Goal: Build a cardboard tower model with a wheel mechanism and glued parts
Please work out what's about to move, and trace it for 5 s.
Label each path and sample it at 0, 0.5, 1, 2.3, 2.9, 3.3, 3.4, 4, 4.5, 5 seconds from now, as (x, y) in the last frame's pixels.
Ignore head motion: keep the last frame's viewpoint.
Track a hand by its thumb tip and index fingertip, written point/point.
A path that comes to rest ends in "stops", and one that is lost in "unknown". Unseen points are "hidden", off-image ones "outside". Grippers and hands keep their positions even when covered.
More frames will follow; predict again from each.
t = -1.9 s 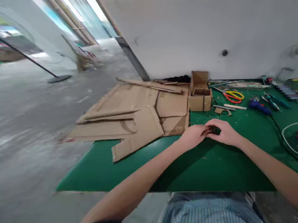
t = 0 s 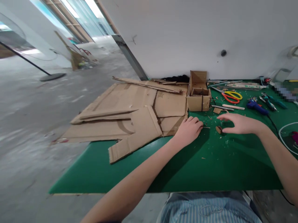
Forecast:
small round cardboard wheel: (219, 129) (217, 127) (212, 122) (210, 121) (210, 121) (209, 120) (209, 121) (214, 129) stops
thin metal rod: (204, 127) (197, 124) stops
left hand: (201, 126)/(201, 126) (215, 134)/(212, 129) (212, 127)/(210, 121) (212, 129)/(211, 118) (209, 128)/(208, 118) (209, 127)/(208, 120) (209, 127)/(208, 120) (214, 135)/(211, 128) (213, 140)/(212, 131) (214, 137)/(212, 130)
right hand: (222, 130)/(217, 119) (220, 130)/(214, 127) (215, 127)/(209, 118) (214, 124)/(209, 120) (213, 124)/(208, 119) (212, 125)/(208, 120) (212, 124)/(208, 120) (237, 83)/(235, 84) (231, 83)/(232, 82) (264, 25)/(250, 27)

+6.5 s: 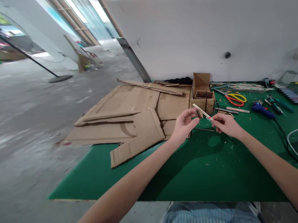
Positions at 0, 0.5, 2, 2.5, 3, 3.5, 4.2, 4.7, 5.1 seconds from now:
small round cardboard wheel: (199, 113) (195, 110) (207, 123) (207, 125) (208, 123) (208, 125) (208, 125) (209, 124) (205, 122)
bare wooden chopstick: (208, 116) (205, 115) (237, 113) (238, 112) (237, 112) (234, 113) (230, 116) (226, 120) (227, 117)
clear chopstick wrapper with red print: (210, 118) (210, 118) hidden hidden (252, 118) stops
left hand: (199, 119)/(198, 113) (196, 114)/(194, 111) (205, 128)/(206, 123) (205, 129)/(206, 124) (208, 128)/(206, 121) (210, 131)/(207, 123) (208, 129)/(205, 123) (208, 128)/(205, 123) (206, 127)/(203, 123)
right hand: (211, 122)/(210, 124) (213, 120)/(210, 122) (237, 110)/(233, 111) (238, 109)/(235, 110) (235, 111)/(232, 111) (233, 111)/(231, 113) (228, 112)/(227, 113) (225, 119)/(224, 115) (225, 115)/(224, 115)

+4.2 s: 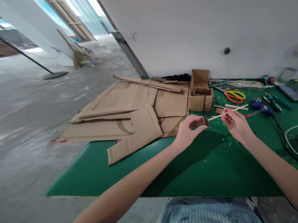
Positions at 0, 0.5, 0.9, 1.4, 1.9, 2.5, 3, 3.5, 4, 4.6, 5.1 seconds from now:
small round cardboard wheel: (206, 122) (206, 121) (202, 119) (205, 123) (198, 113) (204, 122) (210, 128) (209, 130) (208, 129) (201, 113) (197, 95)
bare wooden chopstick: (228, 113) (224, 117) (225, 114) (225, 116) (223, 109) (231, 113) (227, 107) (227, 108) (226, 109) (222, 106) (211, 107)
left hand: (206, 126)/(203, 120) (205, 125)/(202, 120) (204, 124)/(201, 121) (206, 127)/(203, 121) (199, 119)/(196, 112) (204, 127)/(204, 120) (210, 134)/(209, 129) (210, 134)/(211, 130) (209, 133)/(207, 128) (199, 117)/(198, 116) (196, 95)/(193, 97)
right hand: (226, 109)/(226, 110) (224, 116)/(222, 112) (223, 112)/(222, 112) (222, 113)/(223, 114) (226, 109)/(225, 106) (243, 101)/(246, 105) (233, 74)/(232, 100) (233, 77)/(234, 100) (232, 81)/(233, 100) (243, 84)/(235, 97) (225, 112)/(229, 100)

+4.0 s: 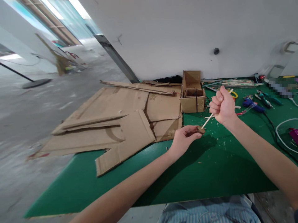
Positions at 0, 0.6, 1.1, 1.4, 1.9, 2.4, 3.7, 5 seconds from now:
small round cardboard wheel: (201, 130) (192, 115) (183, 97) (200, 101) (205, 96) (207, 96) (202, 102) (205, 108)
bare wooden chopstick: (217, 109) (213, 107) (199, 109) (200, 116) (204, 113) (205, 113) (203, 109) (201, 108)
left hand: (202, 135)/(200, 129) (190, 119)/(190, 118) (182, 98)/(179, 100) (194, 102)/(195, 104) (199, 103)/(208, 93) (204, 101)/(207, 96) (198, 106)/(202, 99) (196, 109)/(197, 113)
right hand: (221, 81)/(223, 100) (232, 83)/(225, 96) (217, 113)/(220, 100) (202, 113)/(197, 96) (208, 101)/(202, 94) (210, 101)/(205, 97) (205, 105)/(201, 101) (210, 110)/(209, 113)

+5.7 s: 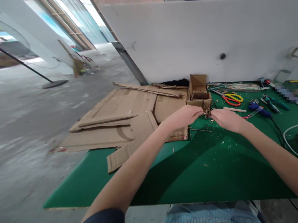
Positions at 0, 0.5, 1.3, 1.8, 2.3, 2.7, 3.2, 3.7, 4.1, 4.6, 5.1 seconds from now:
small round cardboard wheel: (208, 113) (207, 115) (210, 114) (209, 115) (209, 115) (215, 118) (213, 118) (207, 113) (207, 115) (210, 118) (208, 111)
bare wooden chopstick: (205, 113) (205, 115) (206, 114) (206, 115) (206, 115) (212, 118) (211, 118) (213, 114) (212, 116) (214, 119) (211, 112)
left hand: (201, 113)/(199, 119) (202, 115)/(199, 122) (201, 114)/(203, 119) (201, 116)/(201, 123) (203, 116)/(200, 122) (209, 120)/(206, 123) (209, 119)/(206, 123) (203, 114)/(203, 117) (201, 117)/(200, 118) (202, 121)/(203, 122) (201, 116)/(205, 109)
right hand: (210, 117)/(213, 121) (210, 118)/(212, 122) (211, 116)/(216, 121) (214, 118)/(214, 121) (213, 118)/(213, 119) (213, 118)/(216, 120) (215, 119)/(216, 121) (214, 116)/(212, 115) (212, 115)/(213, 120) (214, 119)/(216, 125) (212, 113)/(215, 120)

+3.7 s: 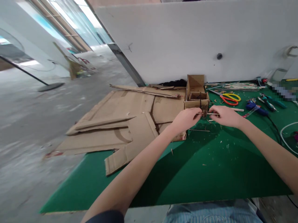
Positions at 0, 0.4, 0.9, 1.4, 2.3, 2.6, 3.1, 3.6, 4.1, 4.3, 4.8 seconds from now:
left hand: (200, 114)/(201, 117) (198, 117)/(198, 118) (200, 121)/(201, 122) (199, 117)/(202, 109) (197, 107)/(199, 110) (189, 100)/(188, 106) (201, 114)/(203, 109) (201, 115)/(207, 109) (202, 116)/(208, 109) (203, 116)/(208, 108) (205, 118)/(207, 107)
right hand: (211, 116)/(210, 115) (210, 115)/(211, 120) (212, 119)/(214, 125) (210, 113)/(213, 120) (208, 115)/(210, 121) (209, 113)/(210, 119) (207, 113)/(207, 112) (206, 116)/(207, 111) (207, 116)/(208, 117) (207, 115)/(208, 117) (207, 109)/(213, 118)

